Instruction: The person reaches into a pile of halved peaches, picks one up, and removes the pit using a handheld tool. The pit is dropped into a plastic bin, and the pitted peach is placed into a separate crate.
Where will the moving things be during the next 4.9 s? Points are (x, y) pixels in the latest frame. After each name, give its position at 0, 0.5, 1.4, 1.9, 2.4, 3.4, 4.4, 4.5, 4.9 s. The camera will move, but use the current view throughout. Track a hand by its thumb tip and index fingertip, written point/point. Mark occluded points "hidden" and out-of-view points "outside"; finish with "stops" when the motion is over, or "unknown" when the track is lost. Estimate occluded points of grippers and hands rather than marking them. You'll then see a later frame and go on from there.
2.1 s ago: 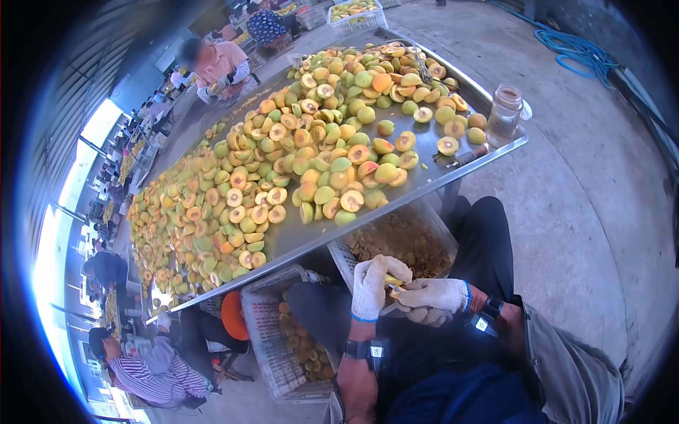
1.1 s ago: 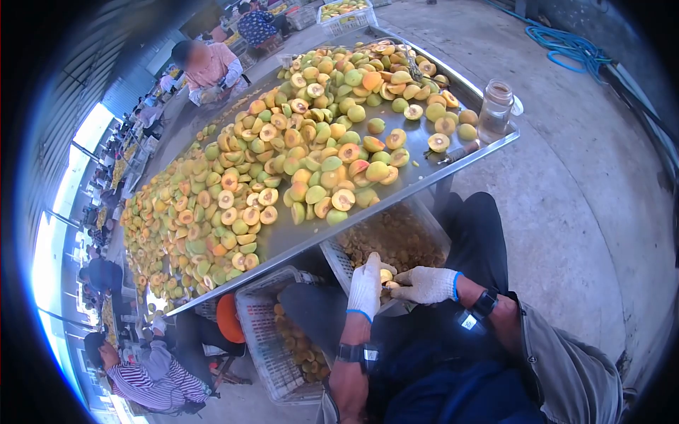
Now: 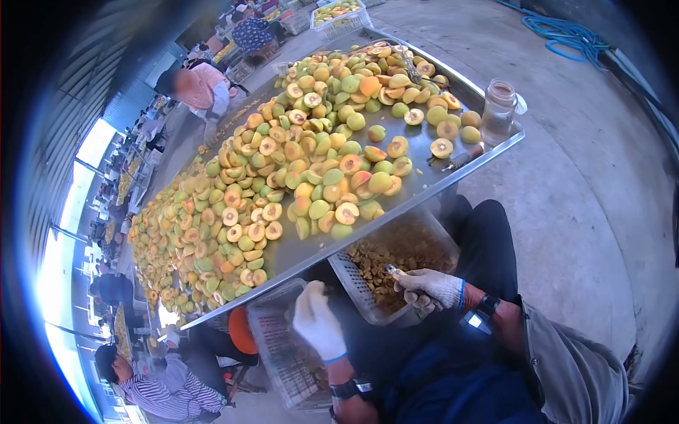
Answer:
metal pitting knife: (396, 272) (406, 259) (401, 265) (402, 266) (388, 282) (391, 285) (394, 290) (395, 292) (396, 296)
yellow peach half: (347, 213) (347, 213) (362, 257) (388, 265) (378, 283) (378, 281) (382, 281) stops
left hand: (315, 292)/(316, 285) (336, 229)/(331, 226) (354, 252)/(362, 244) (369, 264)/(379, 247) (350, 280)/(376, 263) (350, 272)/(373, 261) (361, 267)/(386, 268) (362, 268)/(389, 270) (362, 265)/(395, 272)
right hand: (400, 274)/(405, 294) (408, 261)/(410, 281) (406, 279)/(407, 279) (395, 272)/(394, 251) (384, 289)/(384, 276) (388, 298)/(400, 288) (388, 303)/(391, 302) (387, 304)/(389, 306) (386, 307)/(397, 319)

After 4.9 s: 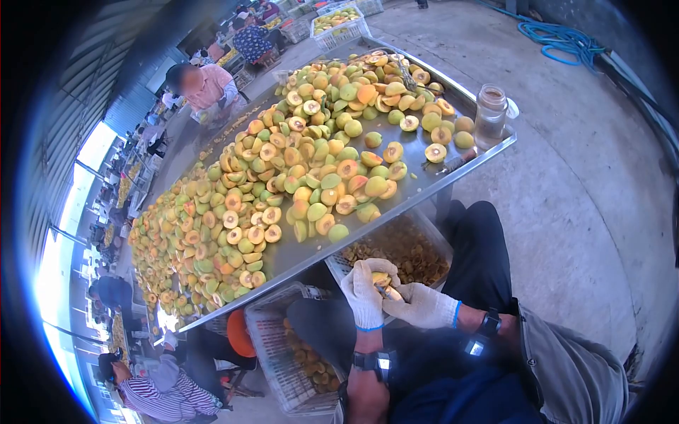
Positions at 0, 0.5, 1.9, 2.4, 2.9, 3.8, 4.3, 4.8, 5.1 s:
metal pitting knife: (390, 293) (392, 295) (394, 300) (395, 269) (408, 251) (399, 265) (384, 263) (395, 256) (396, 267)
yellow peach half: (380, 280) (383, 282) (384, 291) (359, 283) hidden hidden hidden hidden hidden
yellow peach half: hidden hidden hidden hidden hidden hidden (354, 258) (380, 267) (381, 265)
left hand: (357, 261)/(390, 269) (368, 264)/(392, 274) (368, 269)/(389, 281) (327, 273)/(357, 264) (239, 312)/(232, 314) (312, 204)/(309, 204) (354, 252)/(358, 240) (368, 262)/(380, 249) (367, 268)/(374, 257)
right hand: (381, 303)/(392, 316) (383, 308)/(400, 321) (393, 305)/(412, 314) (397, 270)/(406, 293) (402, 260)/(407, 272) (395, 275)/(400, 283) (383, 275)/(389, 276) (391, 265)/(395, 261) (391, 279)/(394, 274)

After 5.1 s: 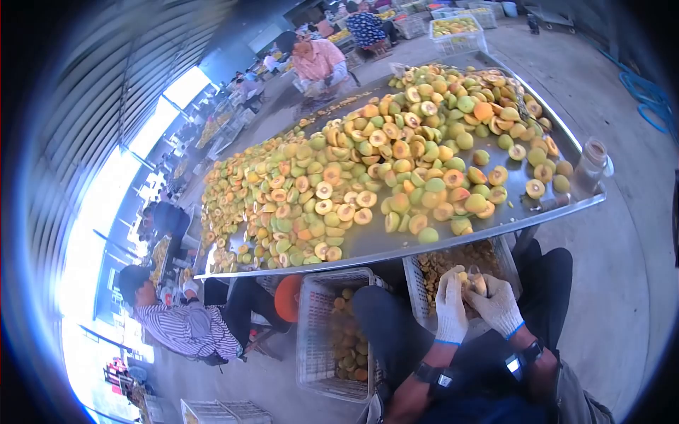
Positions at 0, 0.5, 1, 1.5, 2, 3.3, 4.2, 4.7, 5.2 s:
metal pitting knife: (476, 284) (455, 295) (450, 296) (446, 299) (443, 291) (450, 302) (445, 302) (449, 300) (453, 305)
yellow peach half: (463, 279) (442, 286) (434, 287) (428, 288) (433, 287) (446, 288) (437, 291) (443, 289) (449, 294)
left hand: (450, 277)/(459, 269) (423, 274)/(442, 268) (419, 275)/(435, 271) (412, 273)/(428, 270) (420, 273)/(431, 270) (436, 267)/(450, 277) (412, 270)/(446, 279) (421, 273)/(447, 276) (430, 276)/(455, 282)
right hand: (468, 294)/(472, 290) (453, 306)/(459, 300) (446, 307)/(453, 301) (441, 309)/(452, 307) (441, 299)/(448, 297) (443, 306)/(439, 315) (442, 302)/(453, 330) (447, 301)/(456, 332) (451, 311)/(459, 332)

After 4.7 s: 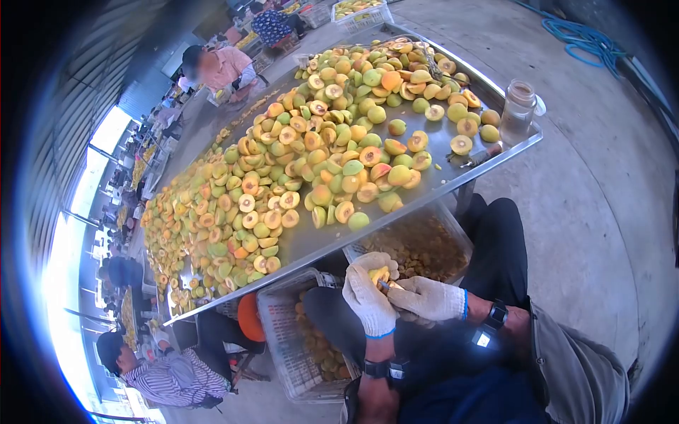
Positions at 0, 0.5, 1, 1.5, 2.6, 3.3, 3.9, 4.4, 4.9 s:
metal pitting knife: (389, 286) (396, 290) (401, 295) (401, 294) (406, 263) (403, 271) (405, 265) (392, 274) (385, 279)
yellow peach half: (379, 277) (386, 280) (391, 283) (395, 284) hidden hidden hidden hidden hidden
yellow peach half: hidden hidden hidden hidden hidden hidden (354, 275) (367, 271) (372, 275)
left hand: (349, 267)/(380, 262) (358, 268)/(390, 266) (362, 271)/(392, 268) (376, 262)/(403, 280) (262, 298)/(253, 295) (350, 209)/(338, 206) (348, 272)/(358, 261) (338, 274)/(359, 256) (343, 270)/(372, 258)
right hand: (387, 288)/(408, 316) (396, 296)/(411, 315) (398, 300)/(414, 320) (397, 302)/(418, 318) (407, 259)/(416, 289) (404, 275)/(412, 290) (408, 271)/(411, 283) (396, 283)/(406, 281) (385, 287)/(394, 279)

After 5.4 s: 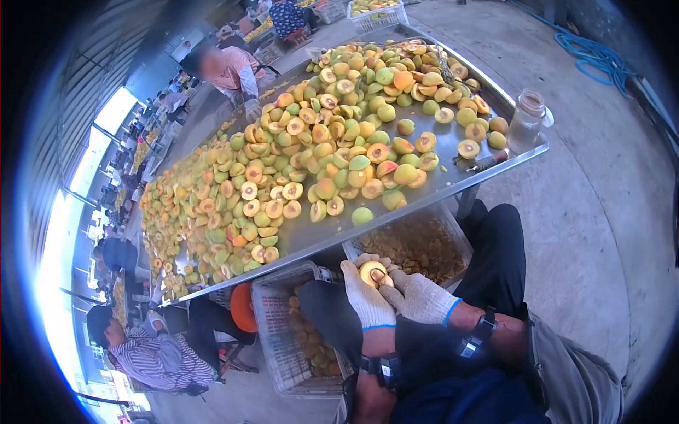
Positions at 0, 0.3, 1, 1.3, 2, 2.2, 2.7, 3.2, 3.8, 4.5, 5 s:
metal pitting knife: (384, 280) (384, 282) (385, 280) (387, 282) (394, 288) (395, 289) (402, 289) (406, 276) (407, 276) (413, 268) (419, 266)
yellow peach half: (372, 273) (372, 274) (372, 272) (377, 272) (387, 275) (390, 278) (399, 277) (403, 265) (401, 268) hidden hidden
left hand: (343, 263)/(367, 258) (340, 262)/(368, 259) (340, 260)/(369, 257) (345, 257)/(374, 257) (359, 259)/(391, 260) (362, 255)/(397, 266) (393, 256)/(415, 270) (389, 245)/(408, 258) (390, 248)/(405, 262) (252, 293)/(246, 294) (413, 261)/(410, 260)
right hand: (382, 288)/(387, 275) (382, 290)/(388, 287) (383, 288)/(386, 274) (385, 290)/(390, 284) (392, 293)/(401, 312) (396, 295)/(407, 315) (404, 291)/(420, 310) (407, 278)/(413, 301) (408, 283)/(408, 284) (412, 275)/(422, 274) (414, 282)/(420, 273)

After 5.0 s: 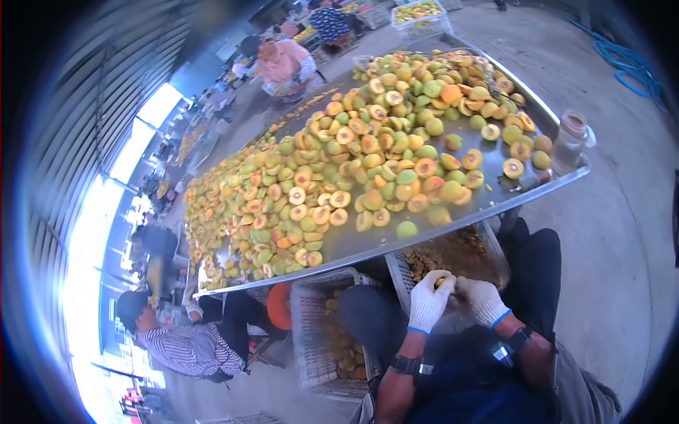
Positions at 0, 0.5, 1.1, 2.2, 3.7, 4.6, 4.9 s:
metal pitting knife: (456, 283) (457, 279) (458, 274) (450, 277) (438, 287) (432, 293) (432, 296)
green peach half: (406, 229) (406, 229) hidden (398, 257) (425, 283) (420, 288) (422, 289)
left hand: (451, 278)/(448, 276) (434, 263)/(426, 257) (410, 210)/(396, 203) (377, 248)/(393, 236) (404, 273)/(424, 257) (390, 276)/(420, 270) (397, 272)/(420, 272)
right hand: (449, 298)/(456, 290) (455, 286)/(459, 290) (456, 285)/(460, 285) (449, 289)/(452, 288) (438, 298)/(450, 291) (428, 303)/(435, 286) (429, 305)/(436, 286)

